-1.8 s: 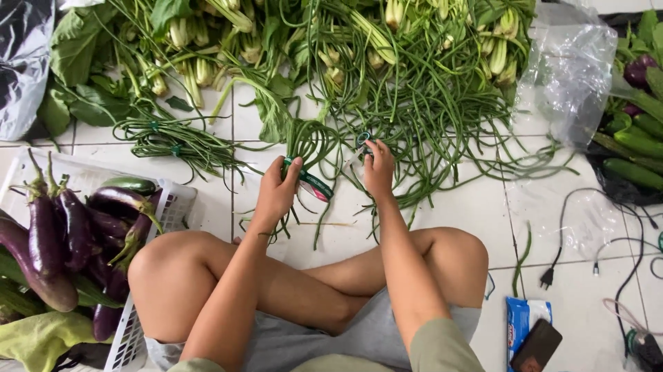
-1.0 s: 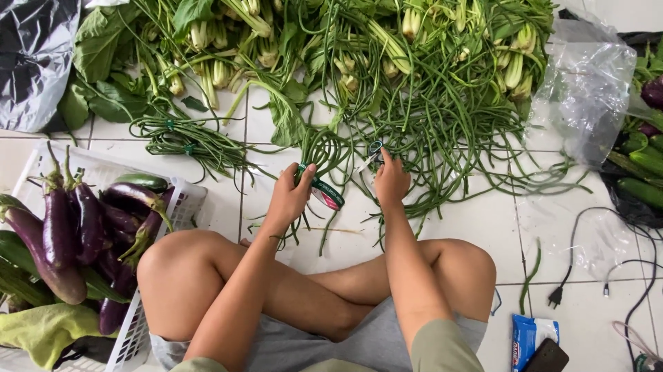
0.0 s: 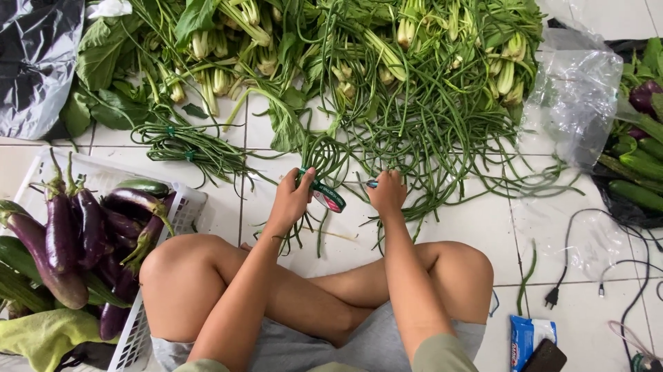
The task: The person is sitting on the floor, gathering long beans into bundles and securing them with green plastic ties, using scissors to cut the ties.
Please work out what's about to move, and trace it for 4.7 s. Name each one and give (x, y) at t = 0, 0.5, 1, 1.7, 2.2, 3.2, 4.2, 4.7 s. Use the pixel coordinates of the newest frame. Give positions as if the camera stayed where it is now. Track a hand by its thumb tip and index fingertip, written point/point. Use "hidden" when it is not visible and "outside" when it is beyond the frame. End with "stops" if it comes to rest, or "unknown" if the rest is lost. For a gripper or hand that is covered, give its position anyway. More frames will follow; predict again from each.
scissors with blue-black handles: (370, 183) (391, 172) (358, 209) (329, 218) (326, 217) (333, 217) stops
green tape roll: (328, 197) (327, 193) (328, 190) (333, 180) (333, 180) (340, 189) stops
bundle of long beans: (311, 172) (285, 181) (301, 176) (312, 168) (314, 166) (340, 170) (354, 169) (358, 169)
left hand: (312, 169)/(310, 189) (306, 167)/(308, 184) (302, 165)/(305, 181) (300, 164)/(307, 182) (307, 165)/(300, 170) (317, 172)/(317, 182) stops
right hand: (369, 187)/(377, 183) (395, 176)/(383, 179) (366, 207)/(347, 211) (333, 219)/(326, 240) (337, 214)/(322, 238) (343, 210)/(325, 234) stops

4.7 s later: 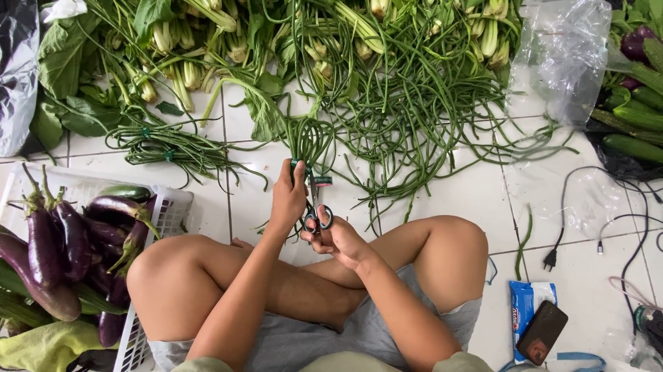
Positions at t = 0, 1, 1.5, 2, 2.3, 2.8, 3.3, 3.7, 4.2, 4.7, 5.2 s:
scissors with blue-black handles: (316, 208) (328, 203) stops
green tape roll: (321, 180) hidden hidden hidden (305, 151) stops
bundle of long beans: (302, 158) (286, 167) (293, 164) (270, 163) (247, 146) (165, 139) stops
left hand: (298, 162)/(302, 175) (299, 174)/(292, 171) (312, 168)/(302, 164) (270, 148)/(244, 138) (276, 149)/(268, 147) (247, 139)/(239, 136) (265, 150)/(259, 145) (292, 168)/(289, 162) outside outside (167, 305)/(207, 272)
right hand: (322, 200)/(312, 224) (331, 213)/(344, 214) (301, 209)/(304, 184) (294, 202)/(294, 194) (291, 201)/(287, 191) (276, 198)/(272, 185) (285, 193)/(278, 175) (331, 198)/(328, 186) (446, 266)/(430, 277) outside (551, 343)/(568, 315)

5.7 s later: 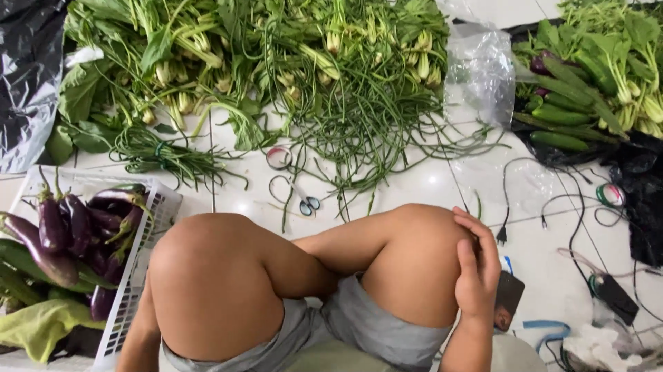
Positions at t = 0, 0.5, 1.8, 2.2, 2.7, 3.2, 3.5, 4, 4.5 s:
bundle of long beans: hidden hidden hidden hidden hidden (268, 142) (276, 129) (276, 134) (259, 122)
left hand: (152, 262)/(168, 246) (164, 209)/(180, 187) (307, 191)/(299, 186) (300, 141)/(312, 151) (277, 143)/(296, 143) (266, 130)/(280, 128) (279, 131)/(290, 131) (278, 134)/(287, 139) (258, 124)/(268, 131)
right hand: (461, 244)/(456, 221) (350, 227)/(354, 224) (359, 150)/(359, 147) (305, 147)/(299, 135) (309, 136)/(305, 133) (346, 155)/(352, 158) (333, 127)/(337, 129) (289, 159)/(287, 145) (349, 165)/(353, 165)

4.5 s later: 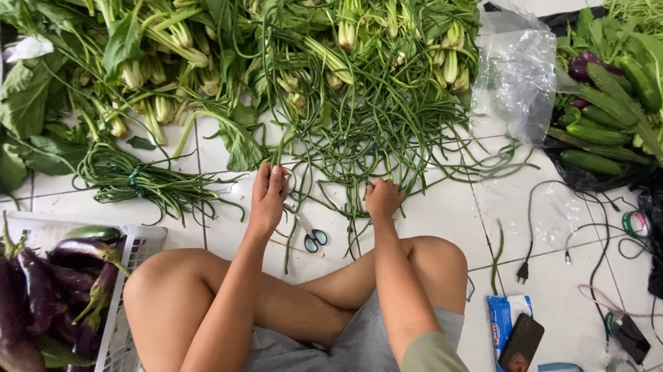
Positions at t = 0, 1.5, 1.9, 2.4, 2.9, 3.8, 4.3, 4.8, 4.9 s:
bundle of long beans: (276, 163) (301, 187) (309, 184) (310, 180) (230, 158) (282, 170) (303, 179) (237, 170) (237, 169)
left hand: (275, 167)/(287, 174) (308, 192)/(300, 199) (299, 191)/(293, 209) (289, 182)/(292, 201) (233, 162)/(242, 184) (288, 179)/(295, 178) (302, 183)/(307, 200) (249, 166)/(249, 177) (250, 166)/(249, 176)
right hand: (368, 186)/(373, 185) (327, 195)/(324, 162) (336, 179)/(321, 170) (331, 183)/(325, 176) (332, 214)/(336, 207) (345, 179)/(344, 180) (353, 165)/(344, 171) (328, 207)/(331, 203) (329, 209)/(328, 206)

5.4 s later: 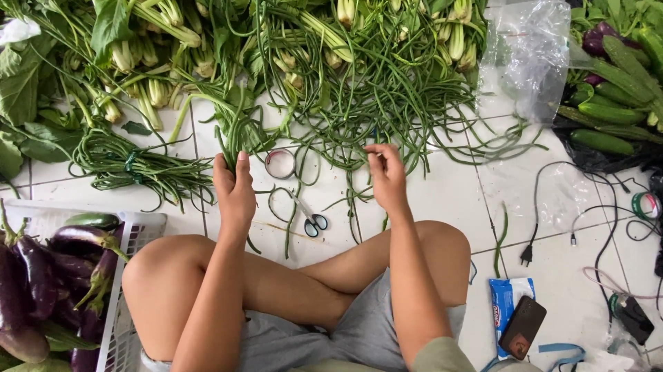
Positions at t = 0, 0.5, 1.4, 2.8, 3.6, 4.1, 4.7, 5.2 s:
bundle of long beans: (232, 156) (261, 158) (310, 180) (235, 160) (250, 165) (315, 198) (327, 203) (320, 189)
left hand: (240, 154)/(245, 165) (271, 158)/(272, 167) (304, 178)/(311, 193) (247, 154)/(250, 170) (224, 148)/(257, 164) (323, 220)/(317, 213) (329, 225)/(317, 225) (319, 206)/(307, 203)
right hand: (371, 156)/(365, 150) (423, 169)/(420, 161) (389, 154)/(391, 148) (338, 169)/(344, 167) (351, 186)/(336, 187) (338, 190)/(330, 190) (320, 214)/(348, 135) (336, 204)/(339, 199)

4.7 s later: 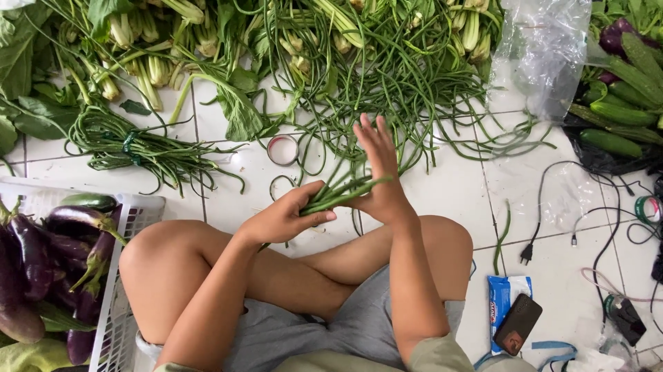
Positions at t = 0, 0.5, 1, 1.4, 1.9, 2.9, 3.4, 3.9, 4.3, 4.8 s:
bundle of long beans: (331, 194) (325, 180) (321, 155) (331, 150) (331, 150) (320, 164) (320, 165) (256, 148) (245, 149) (242, 142)
left hand: (333, 217)/(321, 216) (323, 197)/(311, 193) (321, 170)/(312, 187) (318, 180)/(313, 167) (324, 177)/(328, 179) (334, 207)/(319, 181) (320, 198)/(313, 189) (282, 159)/(265, 157) (275, 154)/(258, 164) (263, 143)/(265, 156)
right hand: (324, 205)/(357, 126) (339, 195)/(343, 191) (350, 161)/(346, 164) (377, 149)/(359, 154) (369, 151)/(357, 159) (346, 154)/(337, 170) (340, 156)/(330, 155) (307, 170)/(305, 162) (301, 179)/(294, 168) (301, 167)/(300, 166)

